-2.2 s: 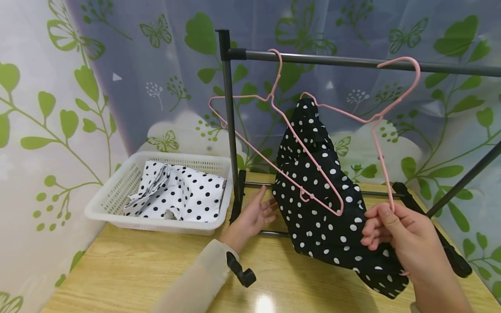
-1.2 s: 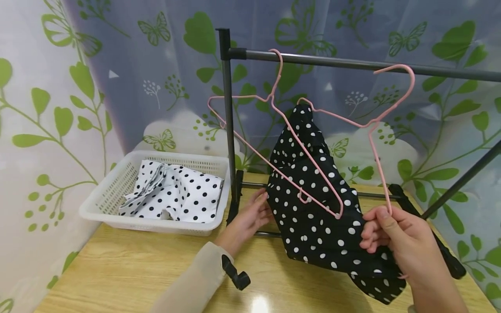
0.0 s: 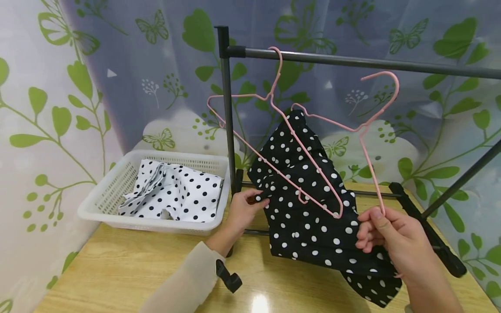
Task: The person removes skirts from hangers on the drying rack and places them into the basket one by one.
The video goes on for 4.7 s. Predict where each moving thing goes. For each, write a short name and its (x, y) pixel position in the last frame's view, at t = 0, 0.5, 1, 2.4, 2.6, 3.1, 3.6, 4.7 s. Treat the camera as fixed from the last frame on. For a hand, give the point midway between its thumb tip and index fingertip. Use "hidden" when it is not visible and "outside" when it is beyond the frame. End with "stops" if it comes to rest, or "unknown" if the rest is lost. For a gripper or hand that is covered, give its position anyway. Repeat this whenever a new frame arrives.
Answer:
pink wire hanger: (360, 170) (356, 171) (359, 171) (359, 176) (359, 177) (367, 177) (368, 174) (373, 173)
left hand: (268, 194) (265, 196) (264, 202) (258, 193) (259, 193) (257, 192) (259, 193) (266, 202)
right hand: (360, 212) (357, 213) (360, 214) (362, 220) (363, 221) (371, 219) stops

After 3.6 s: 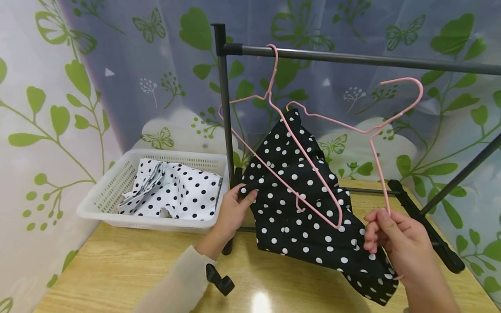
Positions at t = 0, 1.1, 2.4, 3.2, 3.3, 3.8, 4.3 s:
left hand: (258, 191) (264, 200) (249, 189) (252, 194) (253, 198) (258, 214) (254, 210)

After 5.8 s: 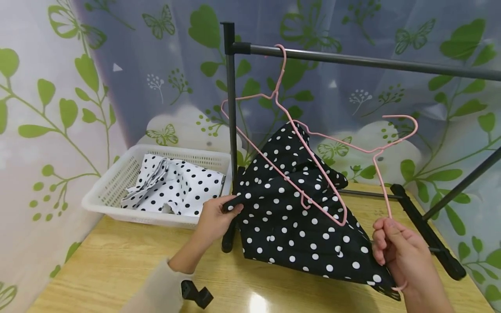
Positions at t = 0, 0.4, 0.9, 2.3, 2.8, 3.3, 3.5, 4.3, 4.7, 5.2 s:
pink wire hanger: (368, 187) (367, 186) (367, 185) (372, 192) (371, 189) (376, 183) (375, 183) (370, 191) (372, 195) (375, 196)
left hand: (245, 202) (247, 213) (252, 228) (230, 207) (234, 218) (240, 228) (238, 225) (228, 201) (229, 196) (224, 193)
right hand: (374, 220) (373, 218) (369, 216) (377, 229) (379, 223) (380, 217) (378, 218) (375, 226) (378, 229) (383, 230)

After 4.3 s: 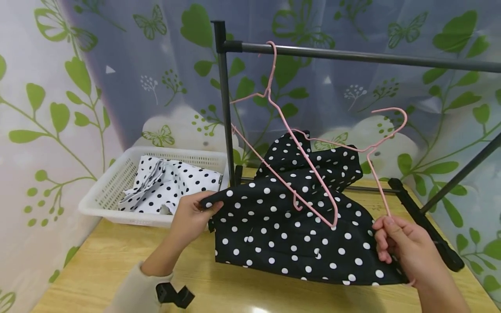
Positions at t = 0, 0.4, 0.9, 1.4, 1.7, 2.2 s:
left hand: (226, 200) (226, 196) (221, 192) (218, 193) (214, 191) unknown
right hand: (372, 220) (375, 223) (380, 224) (382, 225) (384, 225) unknown

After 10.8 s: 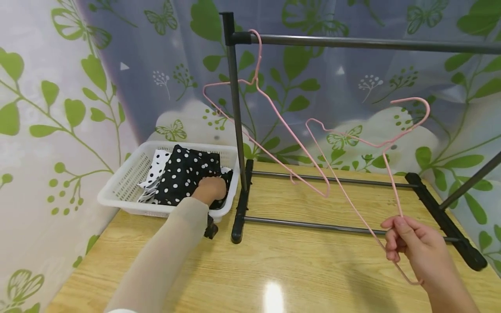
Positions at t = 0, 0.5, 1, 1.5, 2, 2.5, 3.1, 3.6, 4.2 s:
pink wire hanger: (374, 179) (376, 172) (381, 165) (382, 156) (381, 146) (372, 134) (354, 113) (324, 107) hidden
left hand: (222, 184) (224, 183) (230, 166) (239, 131) (247, 128) (248, 133) stops
right hand: (381, 220) (383, 216) (388, 211) (388, 204) (385, 195) (379, 183) (360, 159) (333, 143) unknown

